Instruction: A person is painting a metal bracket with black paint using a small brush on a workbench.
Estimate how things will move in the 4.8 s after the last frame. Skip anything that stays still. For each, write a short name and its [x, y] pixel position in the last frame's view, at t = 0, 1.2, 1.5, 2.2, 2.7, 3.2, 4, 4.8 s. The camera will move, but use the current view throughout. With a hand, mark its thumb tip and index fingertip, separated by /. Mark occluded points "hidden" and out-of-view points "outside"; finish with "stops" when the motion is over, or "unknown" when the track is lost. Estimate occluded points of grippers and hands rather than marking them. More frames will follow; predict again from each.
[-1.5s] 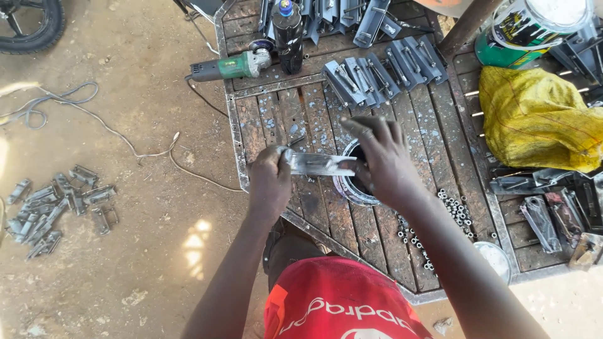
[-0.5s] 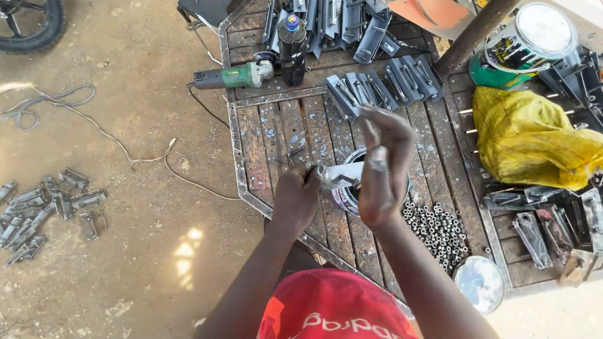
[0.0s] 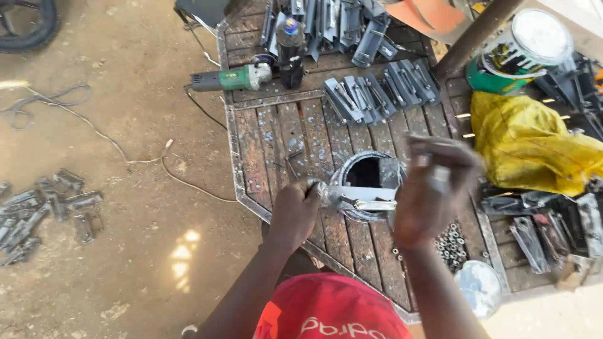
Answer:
grey metal angle bracket: [360, 199] [317, 211] [298, 191] [282, 170] [295, 177] [283, 164] [298, 139] [310, 137]
paintbrush: [389, 175] [389, 175] [389, 175] [389, 175] [389, 175] [392, 178] [384, 171] [394, 157]
left hand: [318, 187]/[322, 198] [299, 202]/[320, 170] [274, 174]/[288, 162] [290, 168]/[306, 171] [298, 174]/[302, 189] [290, 188]/[257, 152] [306, 167]/[270, 128] [320, 165]/[284, 124]
right hand: [423, 155]/[440, 148] [329, 194]/[319, 177] [310, 193]/[314, 182] [291, 187]/[298, 183] [308, 203]/[310, 192] [395, 215]/[386, 202] [383, 181]/[382, 184] [393, 170]/[388, 171]

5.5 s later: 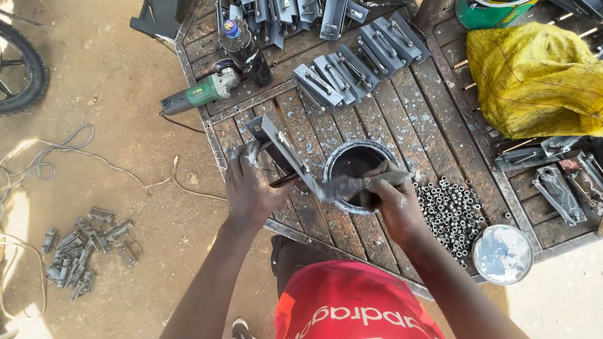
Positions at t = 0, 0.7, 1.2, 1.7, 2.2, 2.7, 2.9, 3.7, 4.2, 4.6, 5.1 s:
grey metal angle bracket: [286, 157] [289, 147] [289, 162] [306, 172] [320, 174] [318, 180] [323, 183] [324, 192] [320, 184] [303, 185] [290, 187]
paintbrush: [366, 183] [377, 189] [394, 172] [356, 193] [373, 206] [368, 193] [367, 208] [371, 214] [391, 205] [385, 171] [385, 174]
left hand: [300, 177]/[252, 144] [308, 179]/[259, 139] [303, 181]/[268, 149] [309, 167]/[289, 153] [321, 169]/[296, 156] [321, 164]/[296, 160] [316, 176]/[299, 163] [325, 189]/[300, 178] [322, 181]/[294, 158] [314, 183]/[286, 173] [299, 183]/[273, 174]
right hand: [368, 180]/[366, 179] [385, 186]/[381, 189] [401, 174]/[403, 173] [356, 206]/[358, 197] [366, 217]/[369, 207] [368, 213]/[366, 200] [367, 218]/[367, 206] [369, 227]/[369, 218] [390, 225]/[386, 214] [380, 204]/[382, 180] [376, 210]/[374, 193]

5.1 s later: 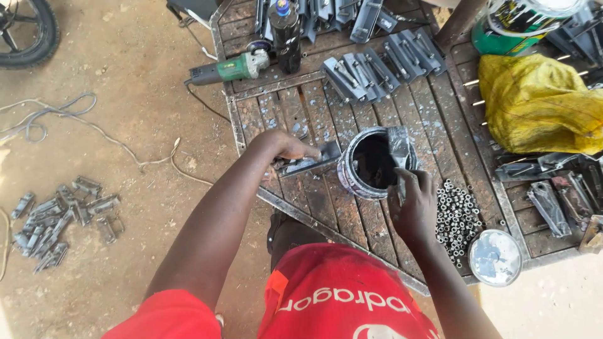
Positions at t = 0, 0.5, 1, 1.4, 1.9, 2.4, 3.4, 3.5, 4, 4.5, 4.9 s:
grey metal angle bracket: [311, 160] [257, 185] [254, 181] [285, 157] [305, 165] [303, 171] [314, 172] [318, 174] [317, 173] [320, 188] [320, 187]
metal clamp bar with two bolts: hidden [299, 159] [299, 154] [325, 158] [336, 159] [332, 169] [328, 172] [325, 173] [324, 180] [325, 193] [323, 189]
left hand: [324, 154]/[294, 148] [249, 176]/[256, 205] [243, 170]/[253, 203] [269, 146]/[289, 183] [284, 148]/[309, 189] [284, 157]/[308, 196] [296, 157]/[315, 196] [302, 159]/[318, 197] [309, 161]/[319, 192] [311, 172]/[322, 195] [305, 175]/[315, 197]
right hand: [391, 190]/[393, 172] [303, 186]/[308, 178] [307, 168]/[307, 160] [330, 173]/[329, 167] [341, 176]/[339, 171] [338, 185]/[334, 179] [335, 188]/[333, 176] [334, 188]/[331, 175] [326, 195]/[335, 169] [321, 204]/[323, 173] [316, 207]/[324, 182]

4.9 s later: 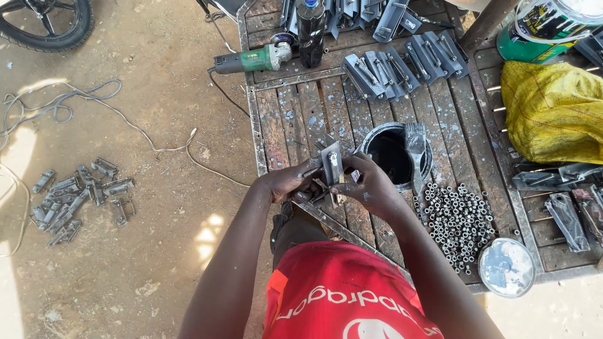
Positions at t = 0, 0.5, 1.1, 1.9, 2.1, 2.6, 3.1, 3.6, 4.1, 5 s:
grey metal angle bracket: [333, 172] [344, 163] [332, 156] [323, 154] [323, 160] [304, 171] [320, 164] [338, 161] [335, 165] [349, 162]
paintbrush: [416, 155] [416, 155] [416, 155] [416, 155] [416, 155] [415, 152] [432, 147] [392, 164] [386, 155] [431, 142]
metal clamp bar with two bolts: [335, 174] [346, 165] [346, 159] [324, 159] [322, 162] [301, 174] [319, 164] [337, 161] [335, 164] [347, 158]
left hand: [319, 160]/[327, 184] [312, 163]/[311, 173] [338, 175]/[326, 174] [329, 173]/[308, 167] [325, 178]/[304, 168] [297, 185]/[287, 172] [328, 169]/[305, 161] [343, 169]/[324, 162] [344, 169]/[316, 165] [332, 180]/[337, 152]
right hand: [328, 189]/[338, 167] [341, 175]/[360, 162] [346, 178]/[352, 159] [336, 182]/[330, 159] [334, 187]/[334, 166] [423, 174]/[400, 152] [434, 160]/[428, 146] [402, 158]/[396, 158] [398, 144]/[396, 146] [437, 134]/[437, 135]

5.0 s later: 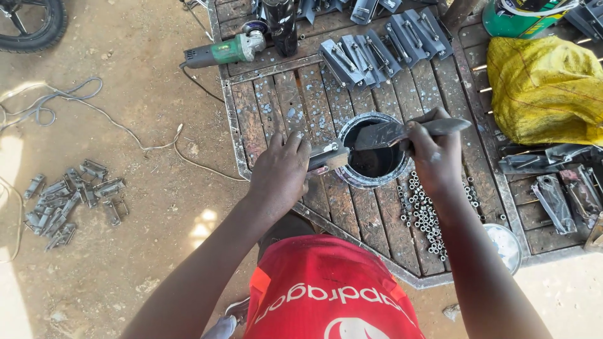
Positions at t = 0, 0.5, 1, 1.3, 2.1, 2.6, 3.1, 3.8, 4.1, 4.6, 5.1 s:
grey metal angle bracket: [318, 159] [323, 165] [327, 173] [325, 176] [321, 171] [318, 173] [287, 154] [302, 100] [321, 82] [315, 87] [326, 83]
paintbrush: [407, 132] [395, 137] [351, 119] [334, 122] [368, 141] [410, 142] [440, 158] [438, 125] [461, 109] [427, 73] [413, 76]
metal clamp bar with two bolts: [317, 155] hidden hidden hidden hidden hidden hidden [301, 95] [321, 78] [316, 85] [323, 80]
left hand: [302, 179]/[305, 149] [300, 178]/[315, 157] [312, 179]/[322, 173] [313, 182]/[323, 175] [306, 179]/[317, 173] [300, 182]/[313, 173] [285, 165]/[273, 148] [304, 97]/[299, 108] [332, 78]/[318, 92] [319, 87]/[311, 97] [325, 84]/[321, 90]
right hand: [408, 126]/[410, 126] [394, 132]/[394, 132] [354, 114]/[352, 114] [340, 116]/[337, 116] [366, 141]/[364, 143] [407, 139]/[407, 141] [438, 152]/[439, 160] [441, 135]/[442, 139] [467, 120]/[466, 122] [426, 89]/[428, 90] [416, 90]/[417, 91]

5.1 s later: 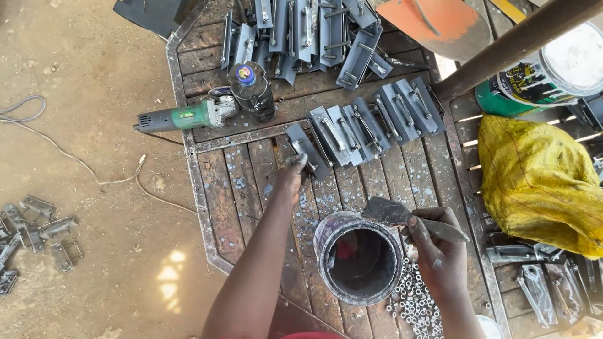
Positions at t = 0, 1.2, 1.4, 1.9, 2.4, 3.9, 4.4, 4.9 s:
grey metal angle bracket: [307, 152] [296, 142] stops
paintbrush: [413, 220] [445, 226] [460, 242] [507, 290] [533, 265] [403, 239] [386, 273] [383, 271]
metal clamp bar with two bolts: [304, 156] [296, 142] [297, 143] stops
unpainted shiny metal bracket: [550, 251] [550, 251] [550, 251] [550, 251] [541, 244] [267, 290] [297, 309] [282, 298]
left hand: [307, 158]/[302, 160] [311, 148]/[289, 149] [326, 155]/[312, 162] [518, 297]/[506, 277] [487, 274]/[478, 264] [271, 278]/[255, 271] [295, 295]/[280, 278] [274, 288]/[273, 272]
right hand: [413, 223]/[414, 219] [448, 226]/[444, 223] [469, 234]/[460, 238] [531, 271]/[527, 270] [557, 252]/[558, 246] [386, 276]/[388, 256] [362, 319]/[361, 293] [294, 312]/[298, 306]

